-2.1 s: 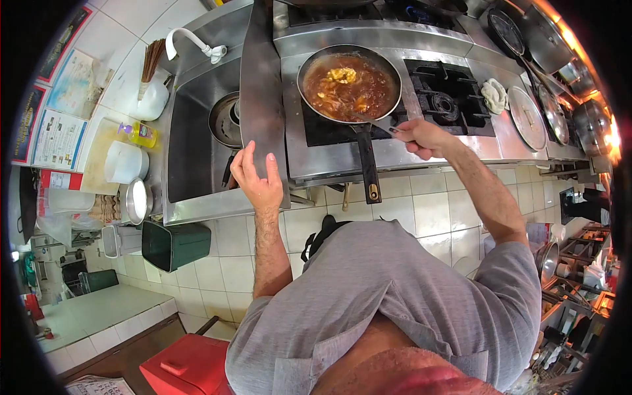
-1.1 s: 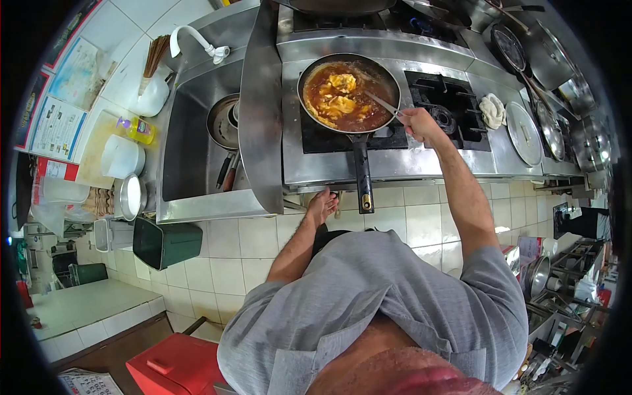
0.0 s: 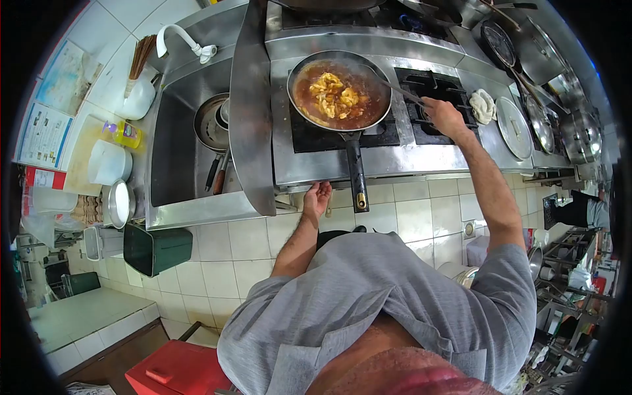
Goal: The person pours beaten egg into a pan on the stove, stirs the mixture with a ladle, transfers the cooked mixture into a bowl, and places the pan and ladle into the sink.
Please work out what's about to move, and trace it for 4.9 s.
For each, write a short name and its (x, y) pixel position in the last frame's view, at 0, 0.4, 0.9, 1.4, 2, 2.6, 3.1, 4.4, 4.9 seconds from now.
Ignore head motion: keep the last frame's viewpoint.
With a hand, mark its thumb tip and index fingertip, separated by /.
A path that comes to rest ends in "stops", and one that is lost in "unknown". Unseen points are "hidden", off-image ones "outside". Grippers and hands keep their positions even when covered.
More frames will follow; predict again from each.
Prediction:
long metal ladle: (393, 86) (377, 123) (366, 101) (371, 106) (371, 129) (368, 92) (390, 108) (397, 116) (380, 94)
left hand: (316, 181)/(320, 180) (320, 182)/(319, 181) (323, 179)/(322, 181) (350, 173)/(365, 184) (353, 174)/(363, 183) stops
right hand: (430, 111)/(425, 100) (415, 141)/(409, 134) (401, 141)/(398, 132) (391, 123)/(386, 121) (431, 168)/(418, 148) (405, 123)/(394, 104) (433, 140)/(425, 127) (464, 145)/(448, 127) (428, 117)/(410, 101)

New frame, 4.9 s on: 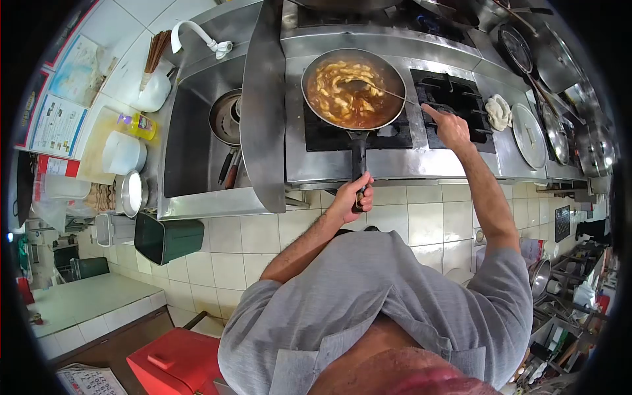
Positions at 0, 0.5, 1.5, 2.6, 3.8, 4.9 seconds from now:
black frying pan: (354, 91) (357, 92) (423, 137) (521, 361) outside outside
long metal ladle: (393, 96) (405, 113) (442, 159) (515, 382) outside outside
left hand: (365, 174)/(371, 183) (372, 173)/(373, 175) (374, 234)/(371, 229) (481, 356)/(484, 353) outside outside
right hand: (441, 121)/(423, 104) (438, 138)/(429, 126) (455, 198)/(453, 184) (483, 393)/(489, 391) outside outside

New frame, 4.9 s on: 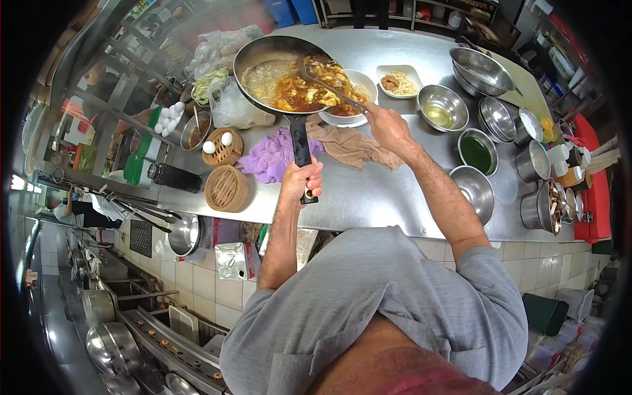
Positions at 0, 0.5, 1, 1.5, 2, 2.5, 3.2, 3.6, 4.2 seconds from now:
long metal ladle: (336, 92) (344, 94) (350, 91) (344, 109) (360, 104) (384, 98) (379, 100) (377, 98) (366, 106)
right hand: (370, 116)/(367, 110) (380, 119)/(378, 113) (390, 123)/(388, 115) (386, 143)/(379, 128) (399, 139)/(395, 128) (418, 137)/(416, 129) (407, 127)/(404, 124) (412, 134)/(409, 128) (408, 139)/(405, 130)

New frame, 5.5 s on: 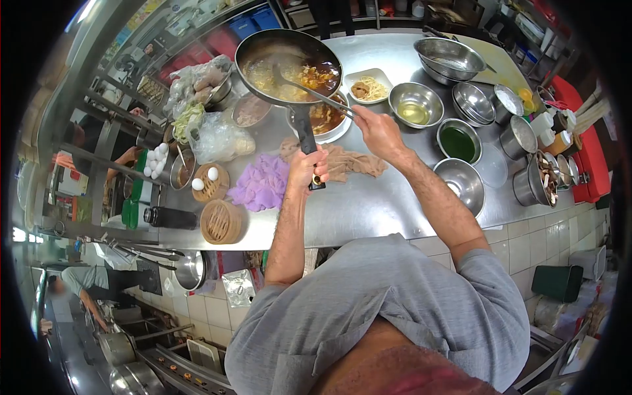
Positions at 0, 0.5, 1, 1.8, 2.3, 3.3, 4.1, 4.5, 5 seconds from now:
black frying pan: (288, 69) (331, 52) (340, 50) (342, 44) (347, 49) (349, 44) (346, 43) (349, 43) (353, 43)
long metal ladle: (316, 96) (354, 89) (388, 90) (381, 86) (352, 65) (394, 75) (387, 81) (381, 98) (388, 103)
left hand: (325, 152)/(319, 152) (353, 140)/(348, 140) (354, 140)/(348, 137) (351, 137)/(345, 134) (354, 139)/(347, 137) (351, 139)/(345, 136) (353, 137)/(347, 134) (352, 138)/(347, 135) (344, 137)/(338, 133)
right hand: (358, 119)/(355, 109) (396, 117)/(394, 109) (421, 111)/(416, 105) (404, 114)/(405, 109) (384, 96)/(382, 90) (441, 93)/(435, 93) (417, 110)/(417, 107) (404, 130)/(405, 125) (408, 134)/(409, 128)

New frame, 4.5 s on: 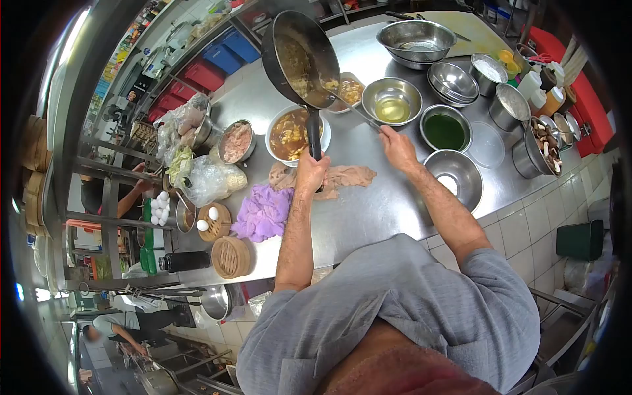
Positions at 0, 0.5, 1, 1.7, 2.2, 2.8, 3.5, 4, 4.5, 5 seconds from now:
black frying pan: (300, 61) (307, 58) (292, 62) (254, 85) (305, 72) hidden hidden hidden hidden hidden
long metal ladle: (351, 107) (358, 111) (358, 106) (354, 98) (437, 82) hidden hidden hidden hidden hidden
left hand: (328, 159)/(323, 156) (322, 158)/(316, 154) (320, 153)/(315, 151) (305, 140)/(303, 142) (346, 124)/(342, 135) (604, 249)/(608, 250) unknown
right hand: (382, 135)/(382, 128) (386, 138)/(387, 131) (393, 133)/(393, 129) (382, 125)/(384, 126) (452, 127)/(452, 133) unknown

